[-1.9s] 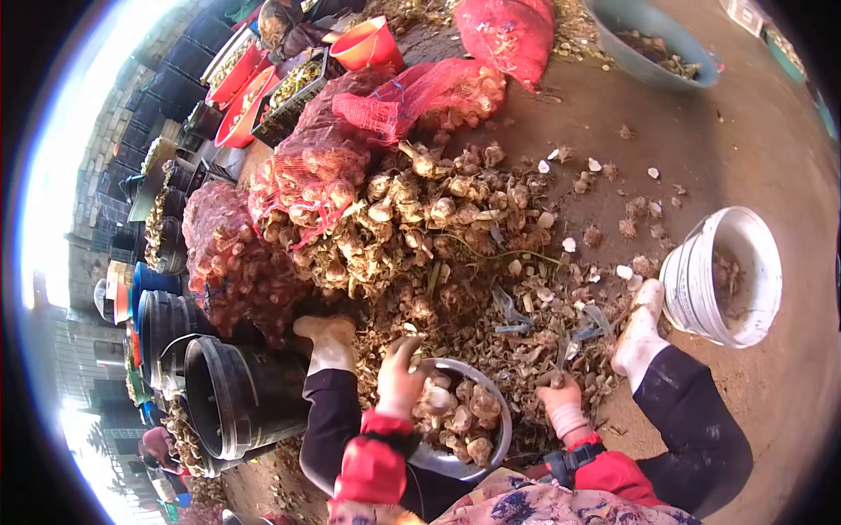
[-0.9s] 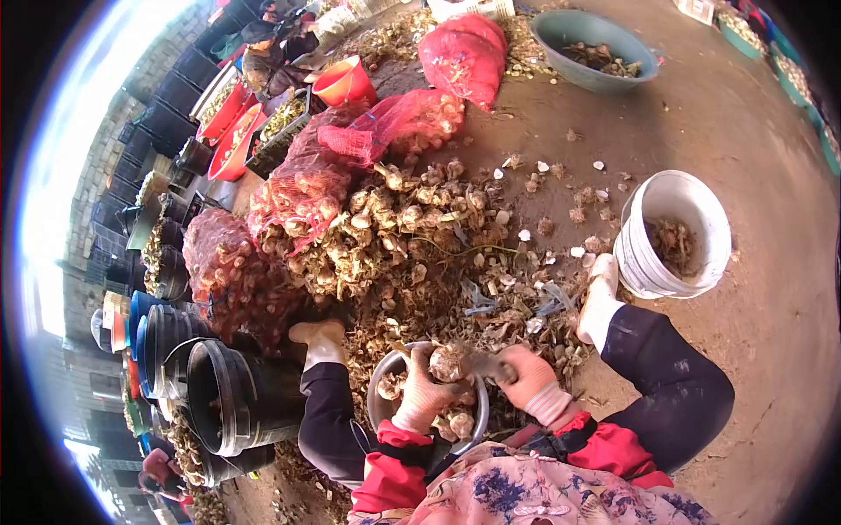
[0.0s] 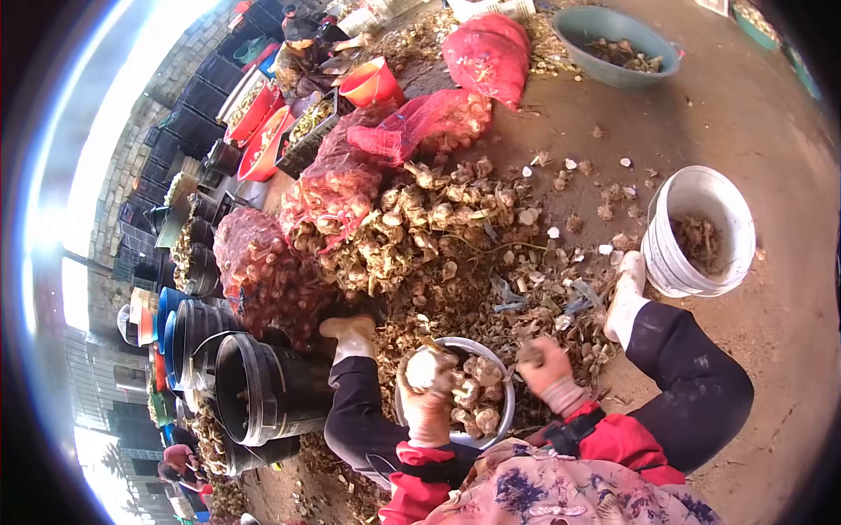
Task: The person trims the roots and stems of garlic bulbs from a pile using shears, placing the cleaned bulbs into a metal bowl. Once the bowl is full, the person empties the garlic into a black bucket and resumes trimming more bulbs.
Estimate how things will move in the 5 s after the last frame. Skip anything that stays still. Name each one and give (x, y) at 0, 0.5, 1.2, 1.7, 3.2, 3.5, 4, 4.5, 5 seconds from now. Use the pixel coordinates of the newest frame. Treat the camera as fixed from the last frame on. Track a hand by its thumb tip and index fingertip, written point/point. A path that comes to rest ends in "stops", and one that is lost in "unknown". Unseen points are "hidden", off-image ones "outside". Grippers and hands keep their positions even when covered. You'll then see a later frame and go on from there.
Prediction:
metal shears: (530, 354) (549, 353) (550, 328) (503, 346) (545, 338) (545, 330) (551, 330) (558, 329) (568, 327)
left hand: (450, 378)/(418, 356) (420, 379)/(426, 361) (433, 249)/(419, 246) (475, 355)/(464, 328) (425, 381)/(412, 357) (466, 301)/(464, 276) (595, 240)/(589, 192) (419, 277)/(412, 277) (450, 239)/(436, 233)
right hand: (520, 358)/(527, 353) (534, 370)/(535, 365) (525, 353)/(530, 344) (504, 354)/(507, 346) (527, 362)/(530, 352) (525, 355)/(530, 349) (551, 339)/(555, 334) (535, 343)/(540, 336) (543, 347)/(548, 337)

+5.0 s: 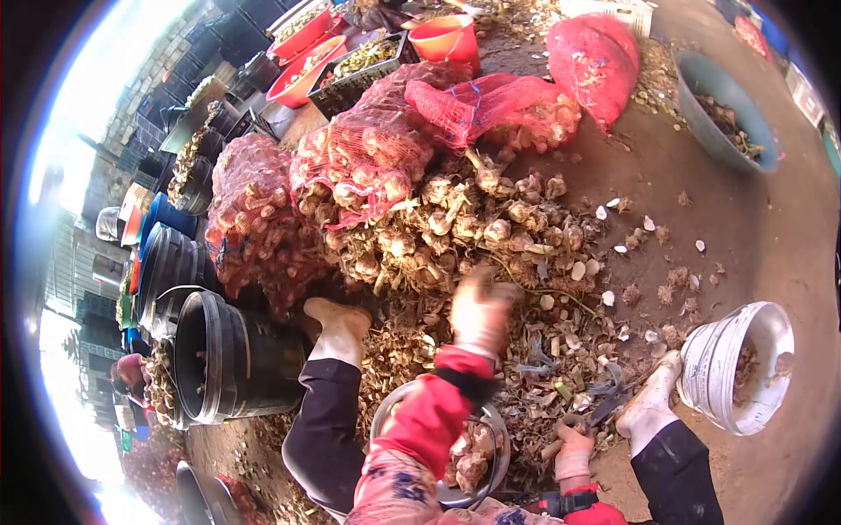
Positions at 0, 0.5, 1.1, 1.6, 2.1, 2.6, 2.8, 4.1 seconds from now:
metal shears: (591, 417) (580, 414) (645, 445) hidden (638, 488) (511, 488) (512, 484) (568, 426)
garlic bulb: hidden hidden hidden hidden (568, 494) (527, 486) (523, 486) hidden
left hand: (508, 285)/(491, 269) (506, 354)/(509, 331) (572, 464)/(566, 442) (540, 501)/(556, 486) outside/(576, 464) (549, 508)/(534, 466) (544, 505)/(526, 468) (503, 370)/(493, 347)
right hand: (557, 430)/(566, 420) (557, 419)/(566, 410) (621, 451)/(619, 431) unknown

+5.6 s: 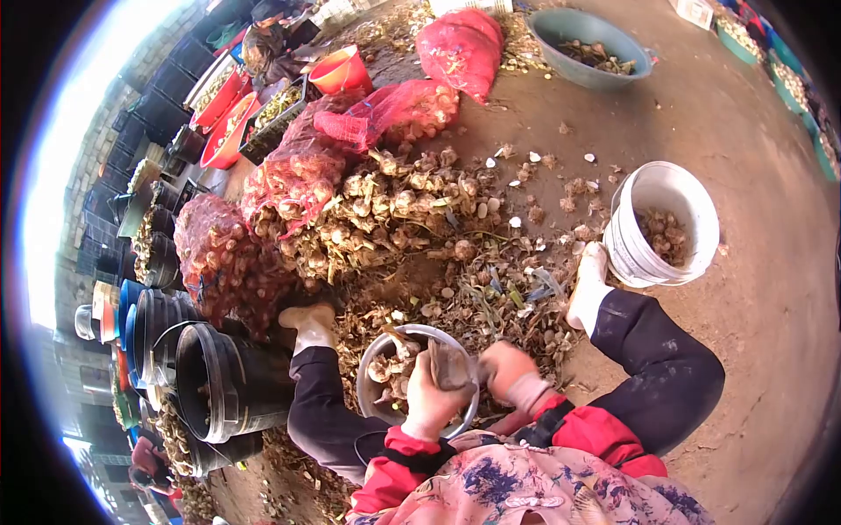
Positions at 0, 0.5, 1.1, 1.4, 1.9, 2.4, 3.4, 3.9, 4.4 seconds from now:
metal shears: (453, 369) (454, 358) (518, 307) (524, 299) (501, 310) (463, 352) (493, 336) (477, 355) (466, 349)
garlic bulb: (447, 364) (409, 356) hidden hidden hidden hidden hidden hidden hidden
garlic bulb: hidden hidden hidden hidden (463, 292) (452, 349) (375, 380) hidden hidden
left hand: (481, 386)/(453, 357) (422, 371)/(413, 354) (434, 279)/(433, 266) (463, 252)/(460, 246) (476, 310)/(452, 273) (475, 364)/(448, 333) (395, 388)/(380, 366) (372, 358)/(355, 349) (367, 373)/(370, 365)
right hand: (486, 371)/(482, 361) (464, 373)/(461, 358) (491, 337)/(495, 329) (496, 328)/(500, 325) (497, 324)/(503, 313) (488, 354)/(484, 343) (486, 365)/(487, 355) (467, 381)/(476, 370) (458, 379)/(468, 365)

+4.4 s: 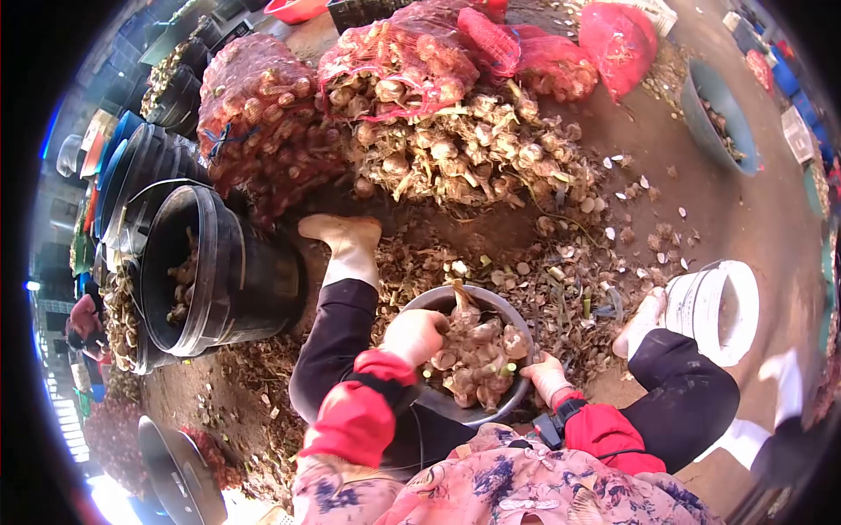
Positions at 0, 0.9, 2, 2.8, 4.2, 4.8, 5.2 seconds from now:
round metal bowl: (467, 354) (469, 353) (74, 211) outside (716, 140) (714, 144) (697, 147)
left hand: (441, 339)/(444, 330) (413, 318)/(403, 328) (143, 318)/(141, 308) (524, 437)/(521, 440) (613, 312)/(619, 288) (451, 392)/(446, 389) (563, 264)/(558, 240)
right hand: (519, 370)/(527, 357) (524, 366)/(529, 357) (102, 152)/(95, 147) (792, 119)/(796, 84) (774, 194)/(772, 186) (772, 216)/(776, 204) (755, 201)/(754, 195)

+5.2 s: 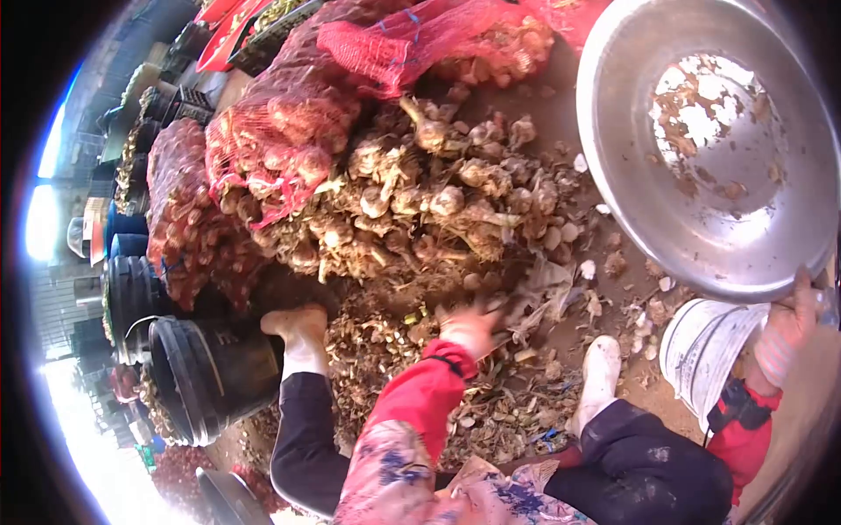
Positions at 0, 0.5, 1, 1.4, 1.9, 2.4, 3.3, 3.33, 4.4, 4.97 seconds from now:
metal shears: hidden hidden hidden hidden hidden hidden (568, 353) (566, 350) (431, 169) (475, 336)
round metal bowl: (710, 147) (751, 176) hidden hidden (436, 236) (534, 241) (483, 379) (482, 382) (489, 388) (489, 388)
left hand: (510, 338)/(507, 302) (471, 431)/(468, 421) outside (460, 427)/(459, 408) (413, 470)/(412, 466) (394, 388)/(382, 370) (211, 420)/(197, 402) (216, 419)/(201, 399) (431, 186)/(421, 163) (425, 372)/(385, 345)
right hand: (802, 274)/(802, 255) (808, 304)/(809, 279) unknown

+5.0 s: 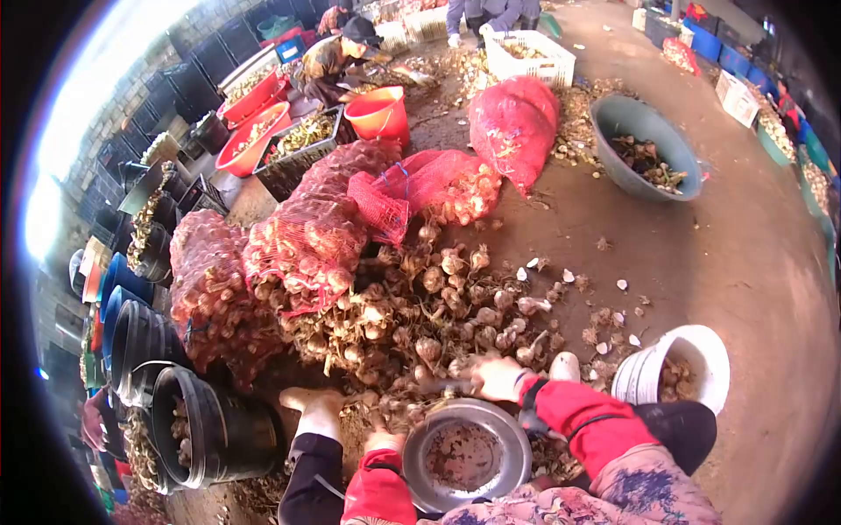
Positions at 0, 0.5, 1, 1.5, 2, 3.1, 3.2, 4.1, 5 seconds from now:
metal shears: (448, 386) (477, 365) (500, 348) (520, 332) (504, 354) (459, 489) (514, 422) (486, 407) (430, 482)
round metal bowl: (467, 457) (467, 457) (467, 450) (391, 477) stops
garlic bulb: hidden hidden hidden hidden (466, 380) (460, 493) (460, 514) (427, 473) hidden
left hand: (411, 435)/(378, 417) outside (461, 443)/(446, 411) (435, 433)/(423, 419) (453, 409)/(471, 399) (482, 509)/(448, 486) (483, 524)/(450, 501) (407, 483)/(393, 469) (445, 484)/(423, 461)
right hand: (479, 390)/(463, 380) (809, 327)/(779, 251) (507, 425)/(511, 417) (511, 345)/(517, 333) (488, 401)/(491, 393) (485, 480)/(477, 474) (506, 441)/(503, 433) (484, 442)/(484, 436) (458, 476)/(453, 470)

